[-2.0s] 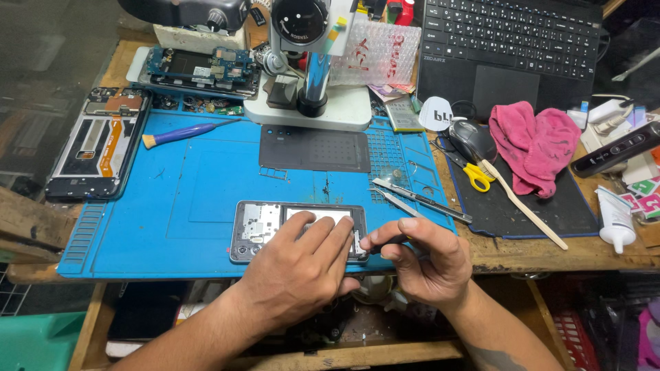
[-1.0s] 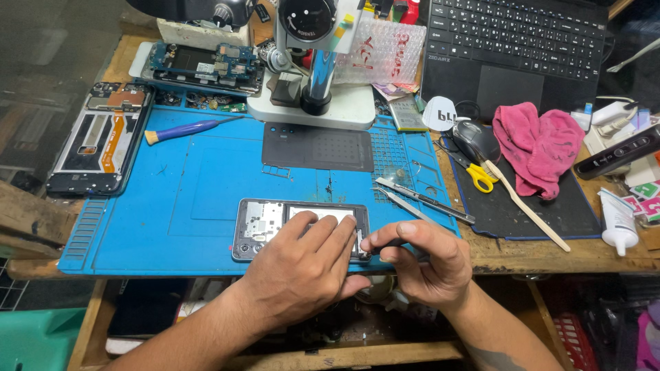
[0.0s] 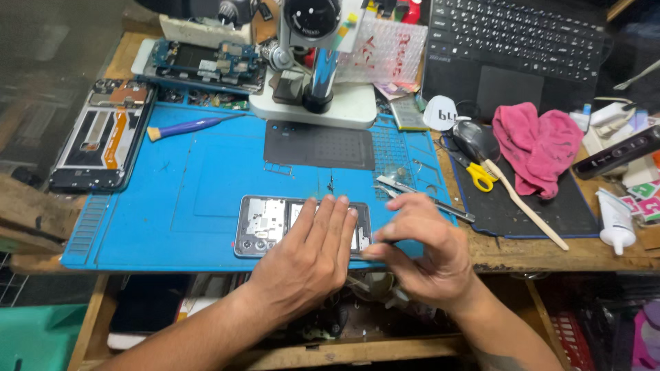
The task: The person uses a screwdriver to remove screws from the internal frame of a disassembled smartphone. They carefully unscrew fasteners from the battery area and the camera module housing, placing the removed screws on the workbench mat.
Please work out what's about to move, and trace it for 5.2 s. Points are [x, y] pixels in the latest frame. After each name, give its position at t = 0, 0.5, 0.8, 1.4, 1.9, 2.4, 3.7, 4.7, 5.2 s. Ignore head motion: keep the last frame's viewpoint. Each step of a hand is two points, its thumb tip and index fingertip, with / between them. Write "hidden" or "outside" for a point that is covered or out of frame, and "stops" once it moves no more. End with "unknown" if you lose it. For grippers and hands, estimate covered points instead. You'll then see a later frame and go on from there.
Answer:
black screwdriver with yellow cap: [388, 236] [385, 234] [438, 192] [406, 162] [368, 151] [373, 154] [371, 149] [368, 151] [366, 155]
left hand: [337, 252]/[344, 208] [336, 253]/[344, 209] [347, 275]/[353, 221] [365, 292]/[353, 260] [369, 285]/[353, 267] [351, 262]/[331, 211] [344, 242]/[311, 180] [331, 195]/[315, 179] [336, 184]/[319, 177]
right hand: [369, 257]/[391, 225] [376, 249]/[381, 227] [431, 196]/[463, 156] [397, 163]/[419, 136] [359, 155]/[374, 128] [363, 157]/[381, 133] [361, 151]/[378, 127] [360, 156]/[377, 134] [360, 158]/[376, 135]

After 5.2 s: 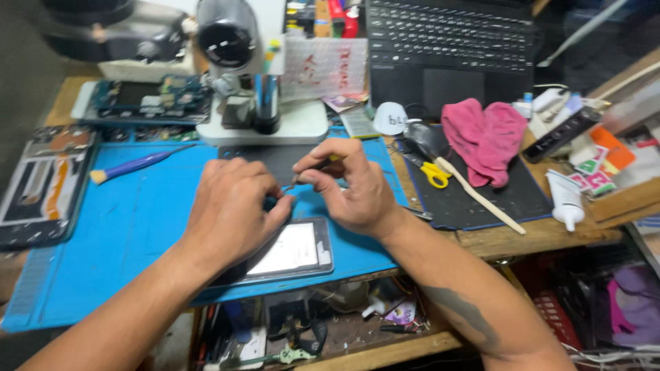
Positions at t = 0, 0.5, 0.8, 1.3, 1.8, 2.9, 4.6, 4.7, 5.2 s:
opened smartphone with white battery: [268, 253] [268, 253] [268, 253] [268, 253] [268, 253] [268, 253] [268, 253] [268, 253] [261, 241]
black screwdriver with yellow cap: [315, 170] [317, 167] [318, 168] [328, 170] [351, 222] [347, 221] [388, 202] [396, 196] [301, 235]
left hand: [292, 201]/[275, 196] [287, 201]/[283, 195] [286, 200]/[285, 192] [296, 199]/[286, 197] [301, 298]/[314, 259] [309, 301]/[321, 269] outside outside outside/[229, 368]
right hand: [309, 173]/[320, 150] [309, 172]/[321, 149] [310, 173]/[322, 149] [321, 176]/[334, 147] [351, 231]/[359, 188] [333, 238]/[338, 197] [386, 205]/[414, 168] [392, 202]/[428, 163] [295, 285]/[287, 208]

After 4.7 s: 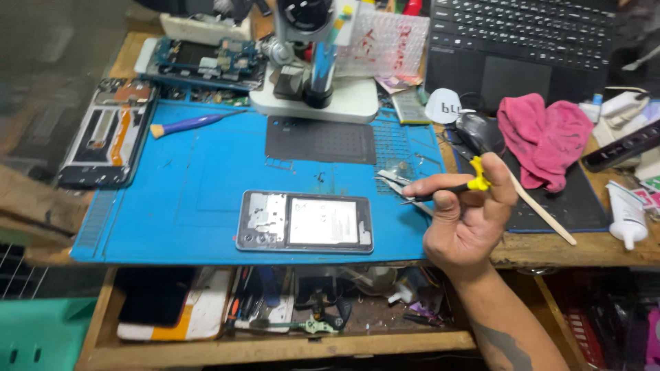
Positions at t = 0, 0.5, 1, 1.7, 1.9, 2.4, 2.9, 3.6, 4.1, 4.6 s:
opened smartphone with white battery: [304, 222] [298, 222] [302, 228] [307, 217] [306, 185] [325, 170] [243, 149] [292, 227] [295, 232] [297, 232]
black screwdriver with yellow cap: [445, 192] [344, 220] [329, 201] [357, 186] [362, 180] [379, 184] [421, 213] [381, 145] [373, 117] [383, 122]
left hand: outside [249, 354]/[255, 339] [234, 370]/[239, 358] [268, 309]/[277, 278] [281, 279]/[277, 229] [307, 194]/[319, 185] [210, 140]/[237, 122] [301, 238]/[310, 196] [305, 268]/[304, 198] [305, 270]/[306, 202]
right hand: [440, 197]/[485, 161] [332, 269]/[332, 192] [330, 269]/[325, 188] [339, 210]/[328, 206] [342, 198]/[332, 186] [357, 191]/[351, 181] [396, 213]/[399, 194] [382, 147]/[369, 132] [362, 126]/[362, 116] [375, 132]/[386, 82]

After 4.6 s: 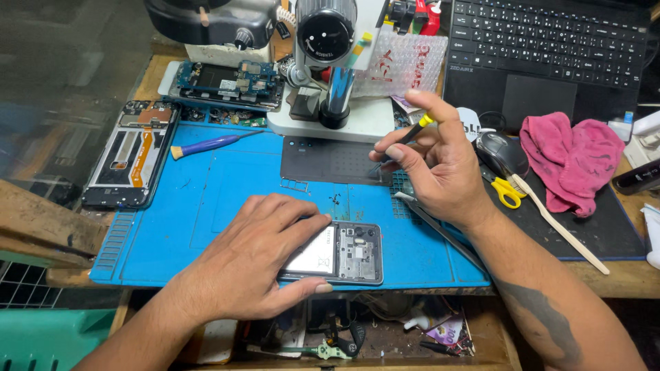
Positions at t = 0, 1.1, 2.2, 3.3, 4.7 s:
black screwdriver with yellow cap: [404, 141] [367, 164] [350, 223] [363, 206] [358, 206]
left hand: [320, 290]/[323, 220] [326, 286]/[324, 223] [319, 242]/[308, 236] [320, 282]/[333, 256] [328, 294]/[340, 259]
right hand: [396, 150]/[409, 101] [364, 170]/[374, 144] [357, 232]/[376, 208] [359, 207]/[363, 181] [349, 220]/[344, 181]

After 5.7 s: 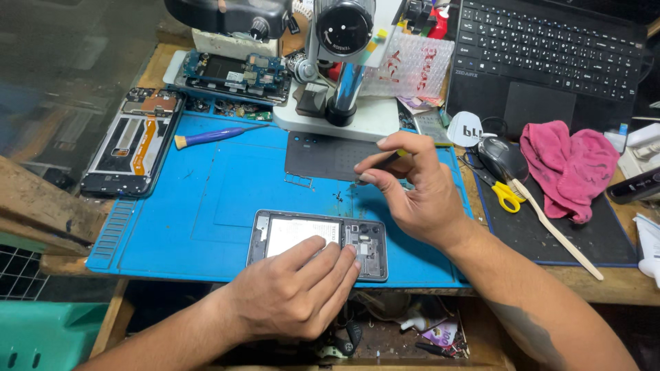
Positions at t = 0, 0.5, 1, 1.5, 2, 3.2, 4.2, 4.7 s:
black screwdriver with yellow cap: [378, 166] [372, 168] [376, 174] [378, 174] [382, 172] [396, 165] [388, 176] [374, 220]
left hand: [336, 288]/[348, 256] [342, 294]/[348, 256] [329, 216]/[317, 198] [344, 199]/[331, 195] [346, 193]/[336, 190] [351, 193]/[342, 188] [353, 232]/[341, 193] [321, 279]/[332, 256]
right hand: [370, 174]/[386, 143] [365, 174]/[380, 144] [366, 183]/[388, 160] [367, 183]/[388, 160] [370, 180]/[394, 156] [382, 177]/[409, 149] [387, 183]/[399, 151] [375, 217]/[370, 195]

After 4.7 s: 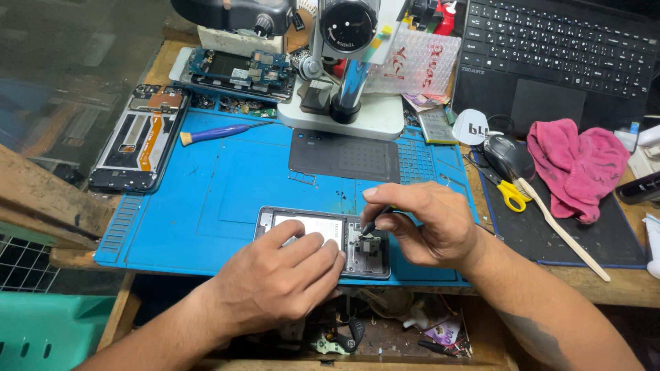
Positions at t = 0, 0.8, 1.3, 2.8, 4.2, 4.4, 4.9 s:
black screwdriver with yellow cap: [375, 218] [371, 222] [372, 216] [370, 218] [366, 218] [372, 220] [363, 228]
left hand: [322, 277]/[333, 254] [324, 286]/[338, 260] [327, 289]/[339, 262] stops
right hand: [376, 215]/[371, 193] [362, 235]/[367, 203] [372, 221]/[363, 190] [363, 224]/[363, 195] [368, 235]/[362, 196] [360, 245]/[361, 200] [358, 235]/[351, 220]

